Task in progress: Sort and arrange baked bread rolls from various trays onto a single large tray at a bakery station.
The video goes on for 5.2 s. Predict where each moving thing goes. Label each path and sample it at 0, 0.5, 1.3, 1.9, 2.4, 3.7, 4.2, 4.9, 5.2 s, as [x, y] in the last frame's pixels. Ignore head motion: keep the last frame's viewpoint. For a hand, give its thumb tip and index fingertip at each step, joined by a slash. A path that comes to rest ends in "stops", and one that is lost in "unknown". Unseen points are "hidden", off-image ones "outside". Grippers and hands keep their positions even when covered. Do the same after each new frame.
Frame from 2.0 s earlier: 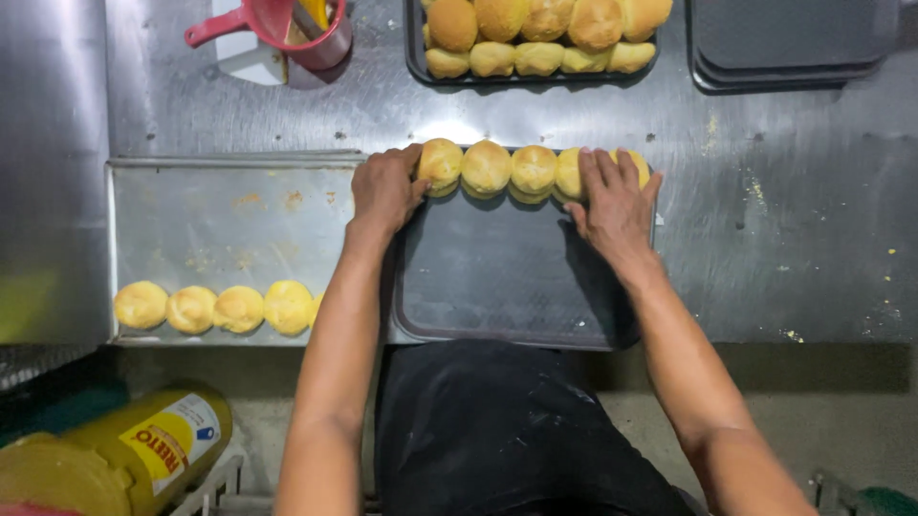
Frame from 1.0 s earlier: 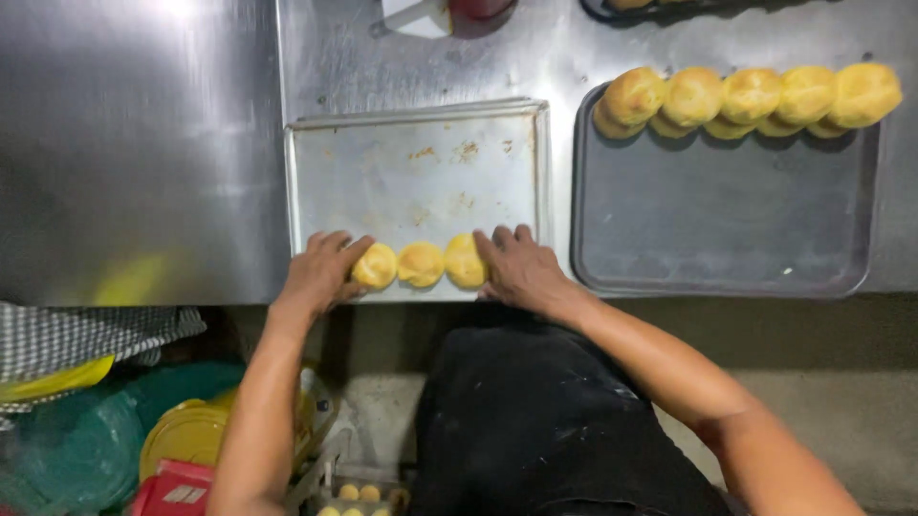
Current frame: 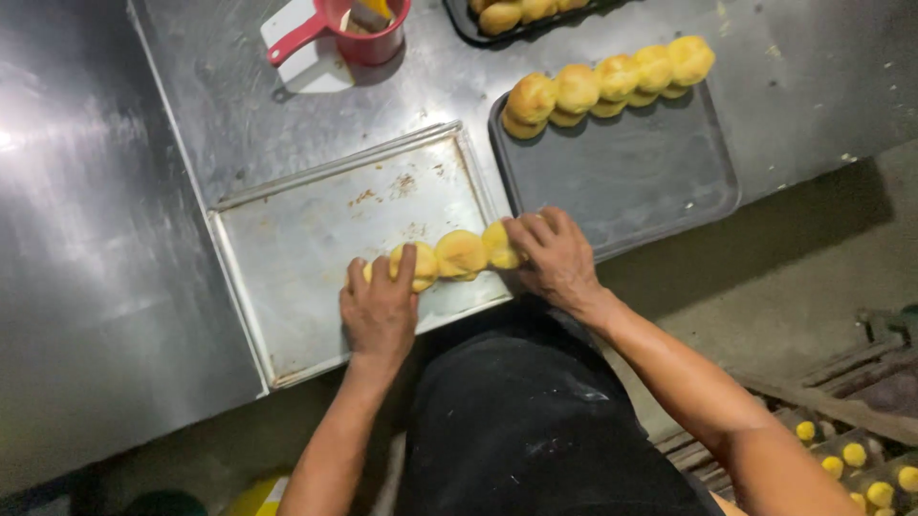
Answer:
row of five pale yellow rolls: [459, 254] [615, 152] [613, 135] [605, 137] [610, 141] [616, 122] stops
left hand: [414, 298]/[411, 246] [566, 174]/[578, 140] [562, 178]/[575, 131] [530, 180]/[503, 150] [528, 181]/[504, 156] [724, 120]/[706, 113] [701, 190]/[716, 159] [610, 239]/[595, 225] [565, 274]/[546, 263]
right hand: [520, 273]/[505, 223] [660, 170]/[675, 121] [675, 154]/[703, 103] [679, 150]/[715, 102] [682, 143]/[715, 100] [786, 103]/[820, 64] outside [645, 176]/[636, 169] [593, 207]/[581, 198]

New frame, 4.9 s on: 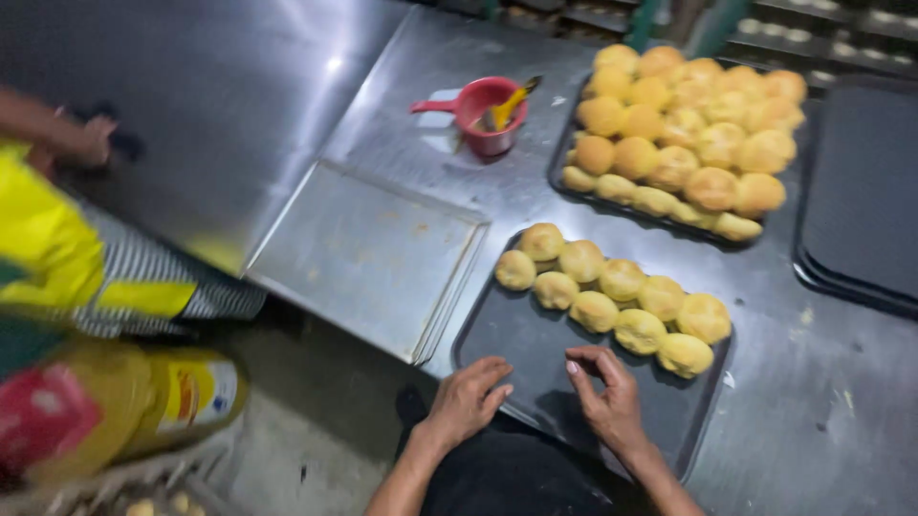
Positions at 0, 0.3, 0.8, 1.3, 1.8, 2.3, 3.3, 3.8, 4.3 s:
metal baking sheet: hidden hidden hidden hidden outside outside [324, 268] [310, 269] [310, 269]
row of five golden rolls: hidden hidden hidden hidden hidden outside outside [376, 336] [355, 345]
left hand: [506, 390]/[506, 370] [455, 387]/[450, 367] [346, 465]/[337, 449] outside outside outside [275, 338]/[288, 340] [243, 310]/[250, 269] [255, 327]/[284, 294]
right hand: [572, 367]/[572, 356] [507, 351]/[505, 338] [341, 410]/[340, 399] outside outside outside [399, 367]/[402, 324] [359, 364]/[386, 326] [321, 362]/[356, 334]

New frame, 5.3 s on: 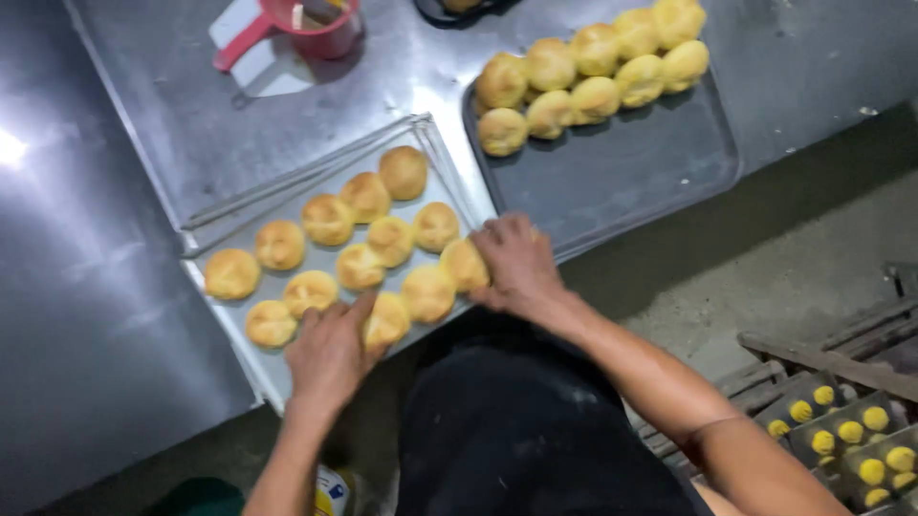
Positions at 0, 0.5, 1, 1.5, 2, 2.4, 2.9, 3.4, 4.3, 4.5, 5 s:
row of five golden rolls: [427, 292] [585, 151] [586, 148] [589, 133] stops
row of five browned rolls: [327, 219] [327, 219] [327, 219] [327, 219] [321, 223] [334, 214] [296, 218] [507, 192] [605, 169] [604, 164] [627, 163]
left hand: [387, 348]/[378, 295] [543, 178]/[548, 146] [551, 181]/[556, 140] [538, 209]/[518, 165] [272, 291]/[237, 258] [284, 268]/[275, 216] [265, 269]/[252, 225] [463, 243]/[454, 193] [559, 205]/[571, 167] [552, 211]/[573, 171] [554, 220]/[529, 189]
right hand: [478, 300]/[474, 241] [625, 153]/[657, 101] [627, 159]/[658, 102] [641, 166]/[679, 115] [413, 218]/[400, 173] [369, 224]/[361, 172] [336, 219]/[317, 175] [547, 208]/[555, 147] [635, 191]/[667, 135] [633, 189]/[670, 130] [587, 209]/[586, 176]

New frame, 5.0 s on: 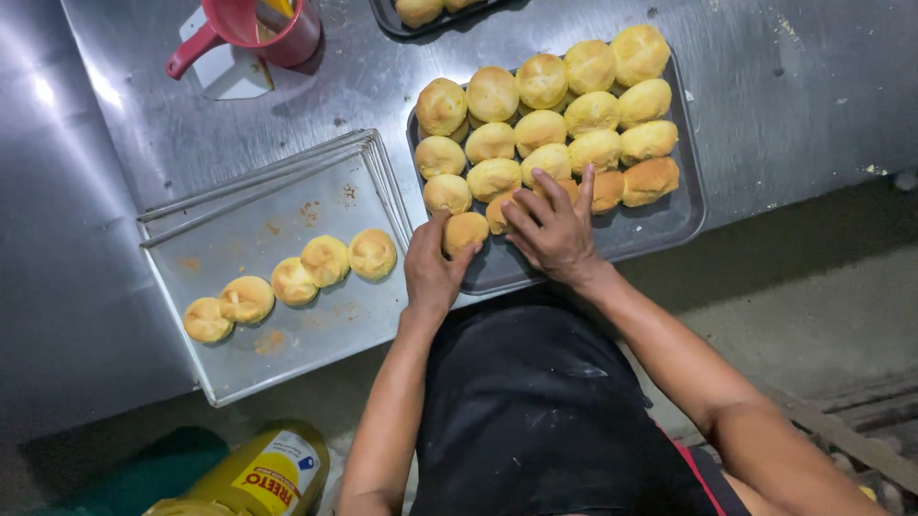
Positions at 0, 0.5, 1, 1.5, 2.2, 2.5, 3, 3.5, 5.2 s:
row of five golden rolls: [294, 280] [294, 280] [300, 270] [302, 257] [324, 260] [486, 268] [577, 242] [574, 227] hidden
left hand: [473, 246]/[446, 213] [463, 256]/[432, 211] [265, 301]/[239, 263] [259, 308]/[243, 259] [286, 311]/[264, 266] [422, 301]/[423, 258] [521, 268]/[530, 236] [519, 263]/[524, 223] [473, 490]/[459, 500]
right hand: [510, 239]/[506, 208] [520, 247]/[514, 215] [401, 276]/[388, 235] [366, 255]/[348, 215] [348, 268]/[327, 231] [520, 293]/[529, 244] [609, 255]/[627, 218] [609, 255]/[637, 209] outside

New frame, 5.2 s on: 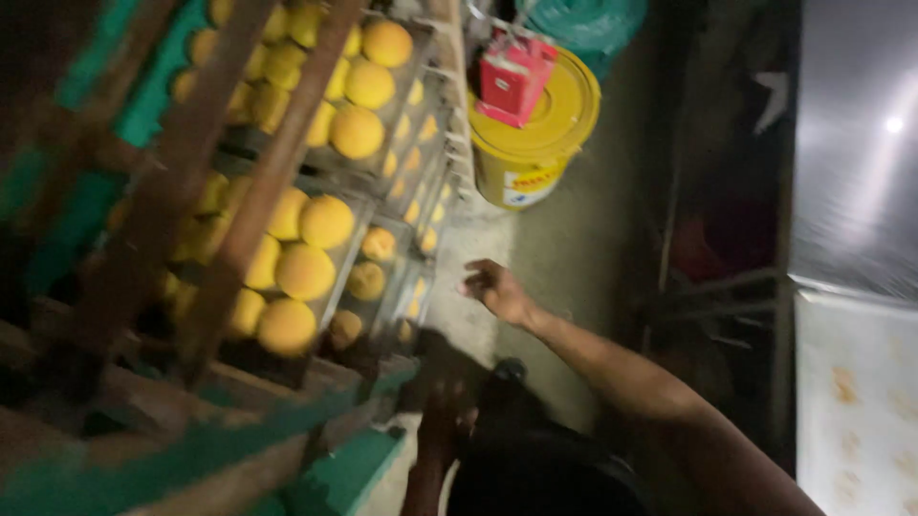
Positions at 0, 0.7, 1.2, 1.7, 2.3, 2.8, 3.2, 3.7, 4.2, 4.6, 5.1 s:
metal baking sheet: hidden [438, 151] [603, 268] [873, 403] [855, 407] [884, 409] stops
row of five pale yellow rolls: hidden outside outside outside outside outside outside outside outside [895, 407] [916, 409]
left hand: [475, 413]/[457, 386] [418, 376]/[423, 377] [514, 320]/[521, 326] [741, 341]/[736, 363] [766, 265]/[744, 275] [757, 249]/[760, 223] [835, 409]/[849, 389] [815, 441]/[827, 422] [886, 357]/outside [840, 343]/[897, 341] [867, 347]/[916, 366]
right hand: [465, 288]/[466, 270] [448, 221]/[446, 215] [660, 392]/[656, 363] outside/[809, 513] outside outside outside outside outside [899, 449]/outside outside

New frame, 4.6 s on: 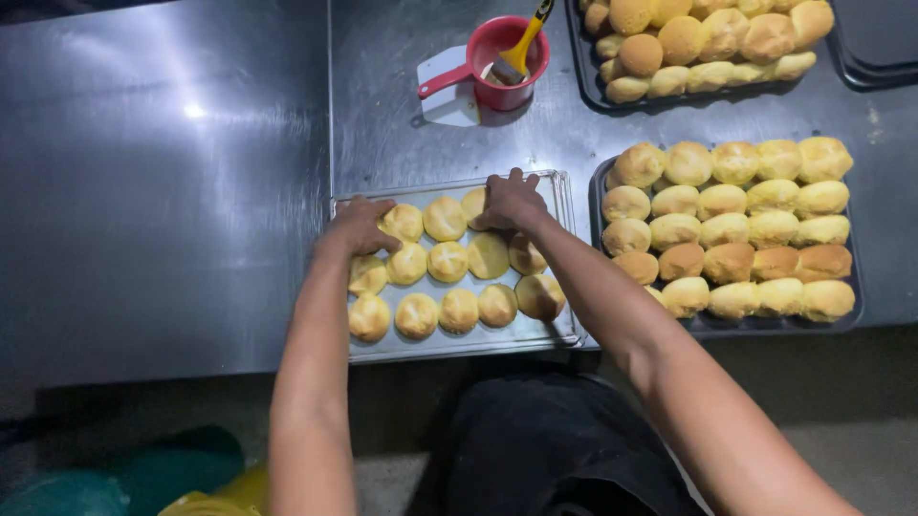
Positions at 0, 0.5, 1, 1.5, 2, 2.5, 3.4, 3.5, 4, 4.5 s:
row of five pale yellow rolls: [443, 218] [440, 217] [453, 224] [710, 356] [723, 333] [714, 323] [720, 337] [723, 333] [726, 328] [718, 327]
left hand: [395, 248]/[390, 199] [393, 238]/[405, 204] [402, 263]/[397, 221] [640, 374]/[659, 335] [669, 351]/[685, 319] [671, 335]/[684, 314] [645, 355]/[652, 321] [675, 358]/[677, 321] [728, 343]/[751, 315] [736, 350]/[751, 315]
right hand: [475, 226]/[489, 191] [477, 214]/[468, 189] [506, 239]/[508, 194] [745, 383]/[776, 345] [763, 351]/[794, 319] [759, 333]/[790, 318] [755, 349]/[803, 336] [758, 348]/[800, 334] [774, 354]/[823, 335] [803, 353]/[838, 333]

